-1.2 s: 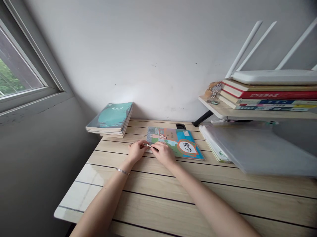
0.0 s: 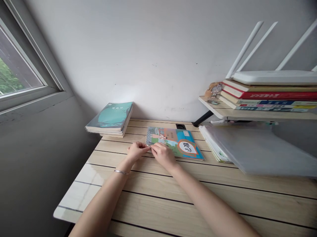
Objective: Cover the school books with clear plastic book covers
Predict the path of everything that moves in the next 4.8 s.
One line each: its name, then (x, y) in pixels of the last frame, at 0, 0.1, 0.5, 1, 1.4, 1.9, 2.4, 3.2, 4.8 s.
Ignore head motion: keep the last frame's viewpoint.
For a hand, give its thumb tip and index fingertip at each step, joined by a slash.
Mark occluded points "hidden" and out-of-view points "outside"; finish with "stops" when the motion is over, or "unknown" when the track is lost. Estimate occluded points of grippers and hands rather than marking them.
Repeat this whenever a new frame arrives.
left hand: (150, 148)/(148, 149) (150, 147)/(147, 150) (143, 149)/(145, 148) (146, 152)/(145, 154) (150, 153)/(151, 151) (148, 150)/(148, 154) (148, 151)/(147, 153) (141, 139)/(141, 141) (154, 159)/(154, 162)
right hand: (153, 148)/(150, 148) (152, 148)/(150, 149) (151, 150)/(151, 152) (156, 155)/(152, 154) (178, 156)/(177, 157) (172, 155)/(172, 157) (202, 157)/(199, 158) (187, 154)/(187, 159) (185, 164)/(182, 166)

